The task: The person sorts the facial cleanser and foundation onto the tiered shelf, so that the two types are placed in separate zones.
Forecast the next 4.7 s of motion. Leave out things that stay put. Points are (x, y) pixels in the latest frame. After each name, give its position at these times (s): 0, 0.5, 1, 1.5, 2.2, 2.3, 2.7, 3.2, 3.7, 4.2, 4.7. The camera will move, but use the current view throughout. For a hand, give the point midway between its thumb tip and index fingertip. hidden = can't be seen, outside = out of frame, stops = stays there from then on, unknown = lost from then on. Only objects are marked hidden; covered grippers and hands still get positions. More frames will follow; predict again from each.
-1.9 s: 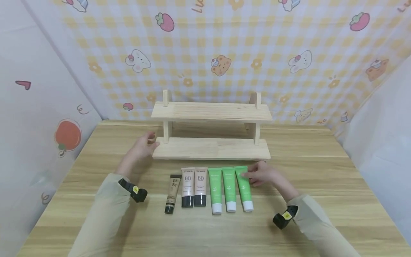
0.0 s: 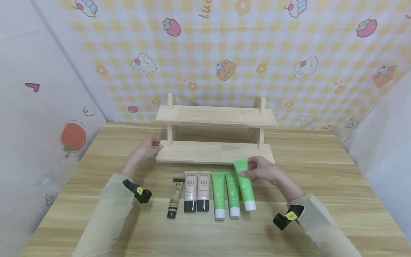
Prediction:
green facial cleanser tube: (245, 185) (237, 178) (231, 173) (223, 166) (212, 153) (211, 151) (207, 142) (201, 128) (197, 115) (190, 103) (185, 94)
right hand: (239, 171) (231, 164) (225, 158) (218, 152) (207, 142) (206, 140) (202, 130) (198, 117) (192, 103) (186, 91) (181, 83)

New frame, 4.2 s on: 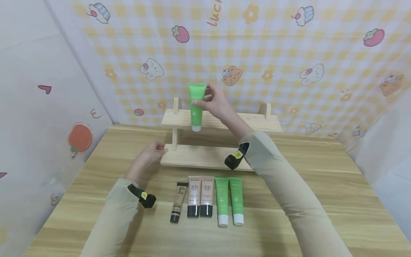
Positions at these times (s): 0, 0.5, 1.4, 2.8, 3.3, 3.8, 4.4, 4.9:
green facial cleanser tube: (196, 107) (192, 99) stops
right hand: (193, 95) (188, 87) (187, 90) (203, 112) (212, 125) (220, 141) (228, 159) (234, 170)

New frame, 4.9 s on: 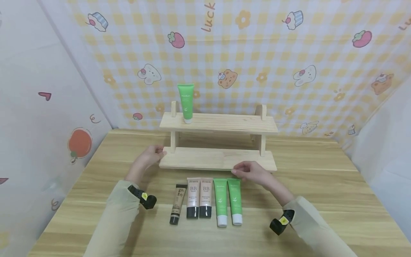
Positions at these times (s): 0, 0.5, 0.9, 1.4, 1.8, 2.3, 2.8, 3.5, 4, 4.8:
green facial cleanser tube: (235, 202) (235, 202) (235, 202) (234, 202) (234, 201) (236, 201) (236, 197) (235, 189) (235, 179) (234, 166)
right hand: (231, 171) (235, 182) (234, 185) (231, 187) (231, 188) (232, 188) (230, 184) (229, 175) (229, 165) (230, 156)

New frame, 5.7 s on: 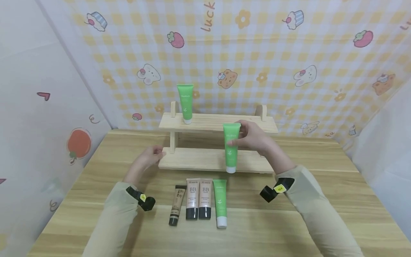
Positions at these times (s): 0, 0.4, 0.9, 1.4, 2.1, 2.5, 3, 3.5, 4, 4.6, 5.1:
green facial cleanser tube: (231, 148) (230, 141) (229, 129) (227, 118) (225, 108) (224, 107) stops
right hand: (227, 137) (225, 129) (224, 118) (224, 107) (221, 98) (220, 97) (221, 96) (219, 97) (220, 98) (225, 103) (228, 110)

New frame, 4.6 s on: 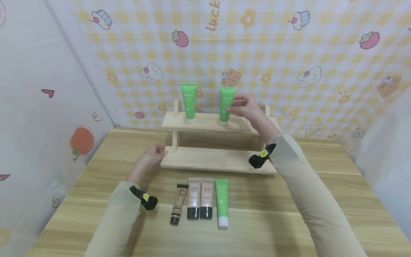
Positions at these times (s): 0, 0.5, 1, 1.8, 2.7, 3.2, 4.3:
right hand: (229, 103) (231, 110) (227, 121) (222, 147) (225, 182) (223, 192) (219, 190)

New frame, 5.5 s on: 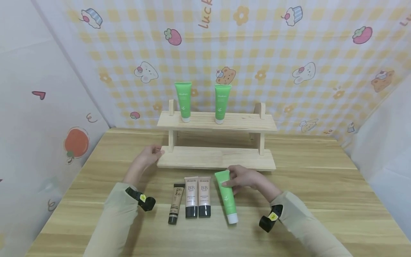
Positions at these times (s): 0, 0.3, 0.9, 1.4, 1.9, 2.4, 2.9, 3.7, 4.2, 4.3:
green facial cleanser tube: (228, 197) (228, 194) (229, 188) (230, 180) (232, 172) (235, 164) (240, 155) (246, 136) (251, 126) (251, 124)
right hand: (221, 182) (221, 179) (223, 174) (225, 166) (228, 159) (232, 152) (238, 142) (246, 123) (250, 113) (251, 111)

